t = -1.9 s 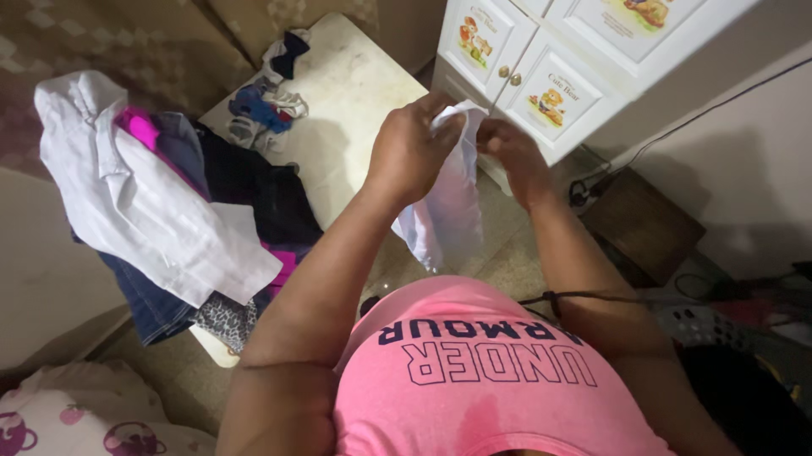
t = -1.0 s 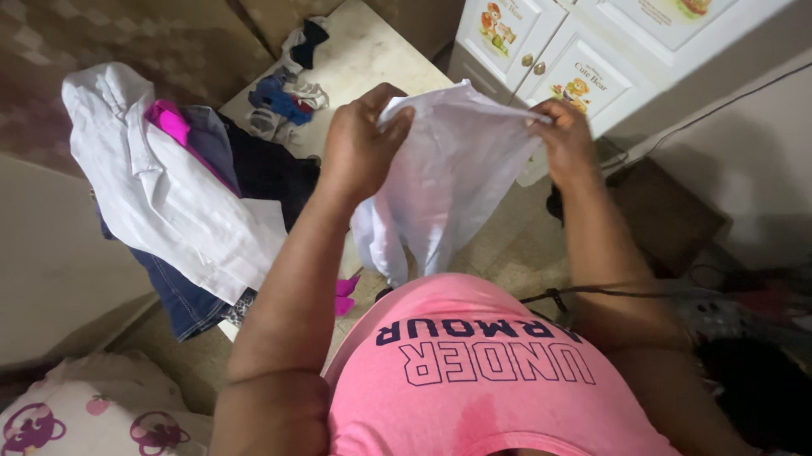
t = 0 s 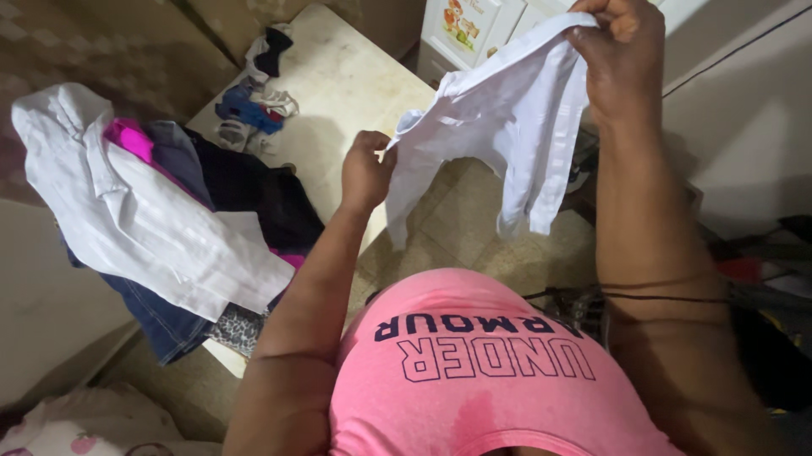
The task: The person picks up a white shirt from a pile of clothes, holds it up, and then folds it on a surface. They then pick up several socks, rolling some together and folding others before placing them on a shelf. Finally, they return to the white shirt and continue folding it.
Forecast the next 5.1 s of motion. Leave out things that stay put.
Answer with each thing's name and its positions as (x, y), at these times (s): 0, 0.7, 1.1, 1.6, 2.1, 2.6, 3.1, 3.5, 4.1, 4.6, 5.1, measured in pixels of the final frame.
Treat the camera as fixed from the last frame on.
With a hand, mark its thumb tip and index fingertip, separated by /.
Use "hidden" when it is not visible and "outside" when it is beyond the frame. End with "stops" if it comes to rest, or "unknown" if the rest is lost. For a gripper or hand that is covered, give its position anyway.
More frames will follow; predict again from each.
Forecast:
white collared shirt: (495, 120) (498, 141) (500, 149) (458, 145) (422, 133) (424, 146) (440, 155) (442, 148) (360, 135) (288, 95) (309, 85)
left hand: (395, 149)/(387, 144) (439, 175)/(429, 155) (407, 156)/(405, 148) (325, 114)/(326, 104) (294, 108)/(289, 103) (299, 124)/(296, 125) (345, 164)/(339, 158) (330, 147)/(326, 156) (226, 140)/(230, 157) (172, 99)/(177, 110) (217, 82)/(217, 92)
right hand: (572, 33)/(574, 17) (578, 46)/(579, 28) (623, 45)/(622, 26) (616, 32)/(616, 25) (576, 20)/(575, 18) (552, 32)/(548, 39) (553, 70)/(551, 69) (569, 59)/(566, 61) (487, 4)/(486, 7) outside outside

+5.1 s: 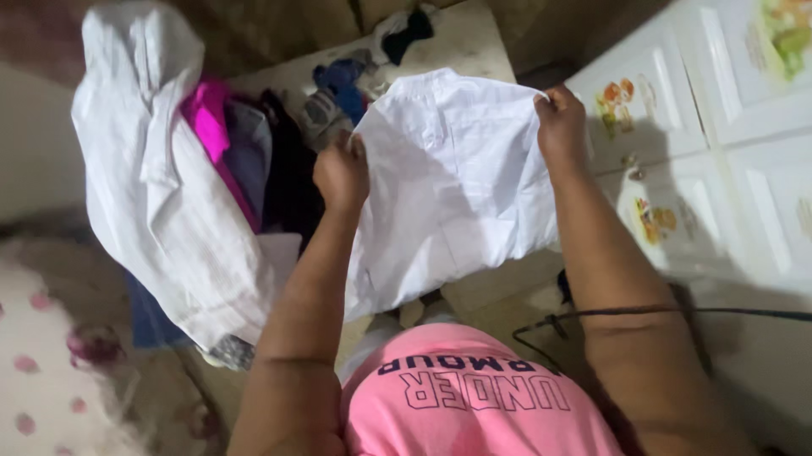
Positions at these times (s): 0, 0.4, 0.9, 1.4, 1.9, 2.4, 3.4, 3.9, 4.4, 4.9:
black bow tie: (407, 35) (407, 35) (407, 35) (407, 35) (430, 84) (432, 86) (534, 177) (589, 221) (682, 270) (754, 297)
left hand: (362, 136)/(356, 141) (369, 120)/(365, 123) (382, 129)/(380, 127) (399, 119)/(375, 97) (393, 119)/(375, 99) (397, 117)/(383, 97) (499, 175)/(499, 167) (549, 229)/(551, 212) (629, 249)/(642, 241) (696, 315)/(710, 295)
right hand: (538, 102)/(542, 105) (512, 81)/(516, 88) (510, 83)/(513, 83) (448, 78)/(450, 52) (437, 61)/(434, 45) (439, 65)/(437, 56) (564, 161)/(548, 149) (653, 262)/(620, 209) (796, 353)/(765, 277) outside

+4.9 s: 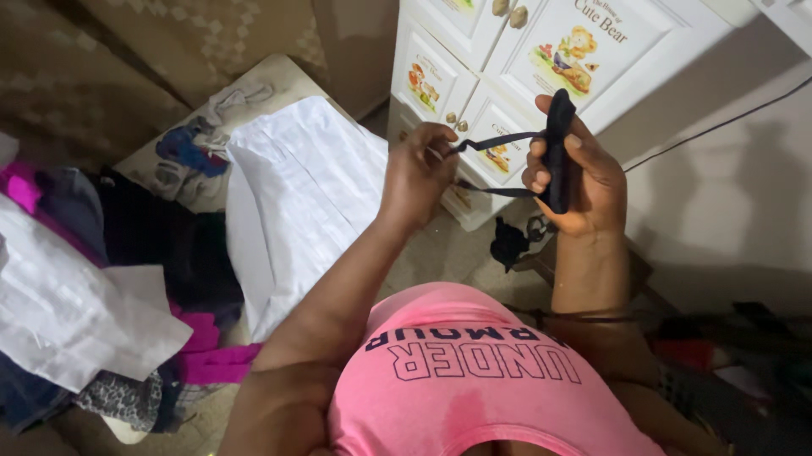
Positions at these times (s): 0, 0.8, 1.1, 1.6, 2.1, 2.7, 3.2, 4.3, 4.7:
black bow tie: (557, 151) (333, 111) (280, 89) (283, 92) (278, 89) (176, 90) (129, 78) (234, 83) (243, 90)
left hand: (457, 161)/(453, 140) (335, 122)/(329, 108) (309, 128)/(315, 105) (328, 144)/(327, 115) (303, 131)/(319, 121) (373, 175)/(366, 141) (322, 124)/(328, 121) (313, 110)/(320, 122) (369, 128)/(379, 136)
right hand: (575, 141)/(544, 103) (461, 121)/(449, 95) (467, 121)/(450, 91) (464, 125)/(451, 89) (437, 121)/(427, 84) (399, 127)/(392, 97) (389, 135)/(392, 126) (424, 122)/(429, 124) (430, 137)/(434, 132)

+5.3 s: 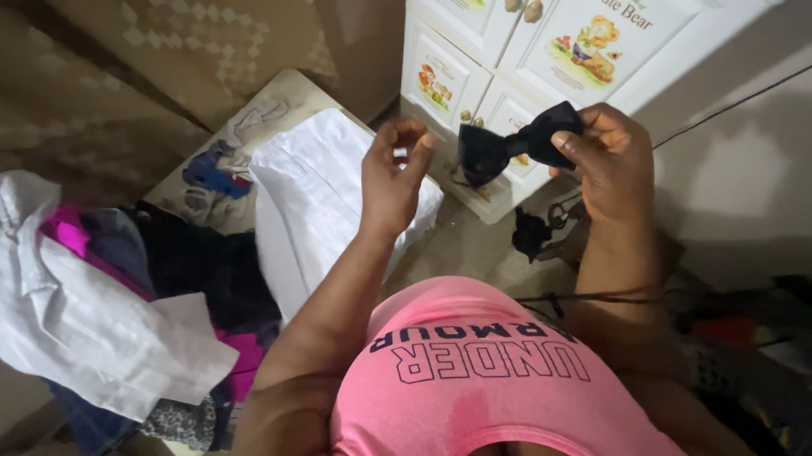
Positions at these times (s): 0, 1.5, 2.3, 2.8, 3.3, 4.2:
black bow tie: (516, 144) (487, 45) (551, 46) (583, 43) (566, 34) outside
left hand: (431, 137)/(425, 128) (475, 34)/(498, 20) (538, 47)/(551, 43) (577, 42)/(584, 39) (562, 31)/(565, 22) outside
right hand: (557, 138)/(560, 129) (542, 95)/(538, 79) (592, 22)/outside (588, 5)/outside (571, 11)/outside outside

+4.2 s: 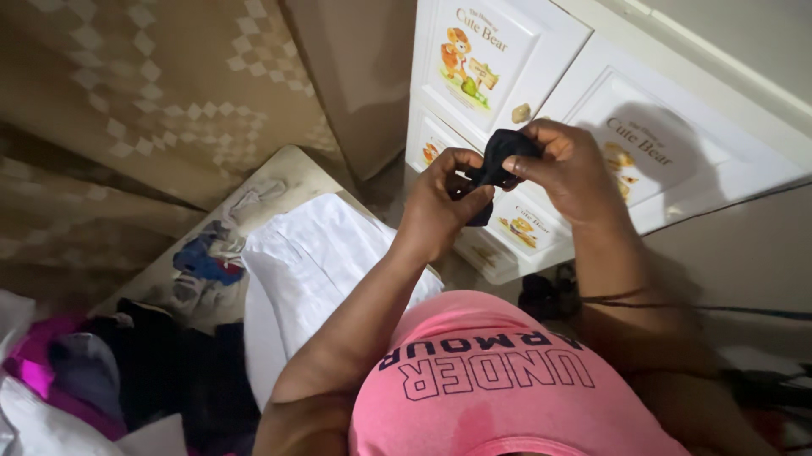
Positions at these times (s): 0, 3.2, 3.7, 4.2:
left hand: (491, 189)/(482, 164) outside (418, 35)/outside (383, 164)/(367, 140)

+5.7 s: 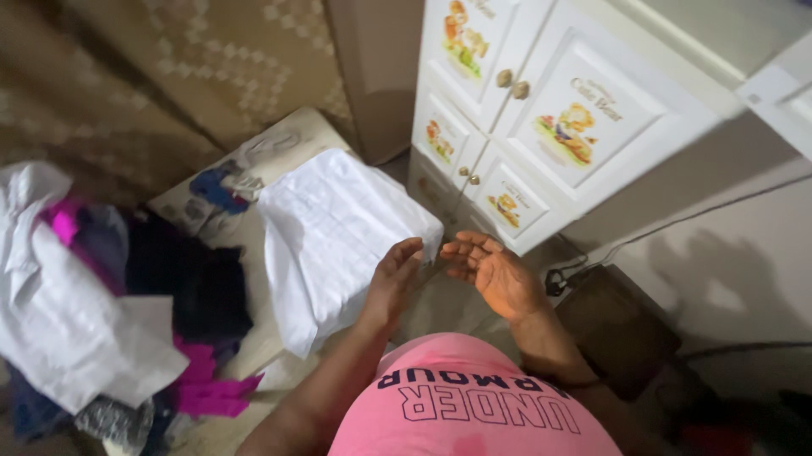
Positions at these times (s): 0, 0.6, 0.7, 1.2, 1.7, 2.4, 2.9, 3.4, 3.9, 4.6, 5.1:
bunch of blue patterned socks: (219, 189) (219, 189) (219, 189) (219, 189) (219, 189) (219, 189) (219, 189) (197, 221) (178, 210) (213, 229) (191, 215)
left hand: (418, 256)/(419, 241) (327, 296)/(330, 278) (303, 305)/(307, 288) (212, 329)/(223, 310) (188, 325)/(203, 310) (185, 270)/(193, 261) (206, 258)/(203, 251) (202, 250)/(195, 246) (213, 252)/(204, 247) (182, 220)/(210, 205) (183, 210)/(185, 201)
right hand: (504, 248)/(462, 235) (396, 276)/(367, 272) (370, 281)/(343, 279) (267, 313)/(246, 309) (246, 305)/(229, 301) (231, 246)/(217, 250) (236, 239)/(234, 238) (225, 253)/(221, 235) (200, 203)/(197, 200) (256, 202)/(246, 214) (237, 222)/(242, 205)

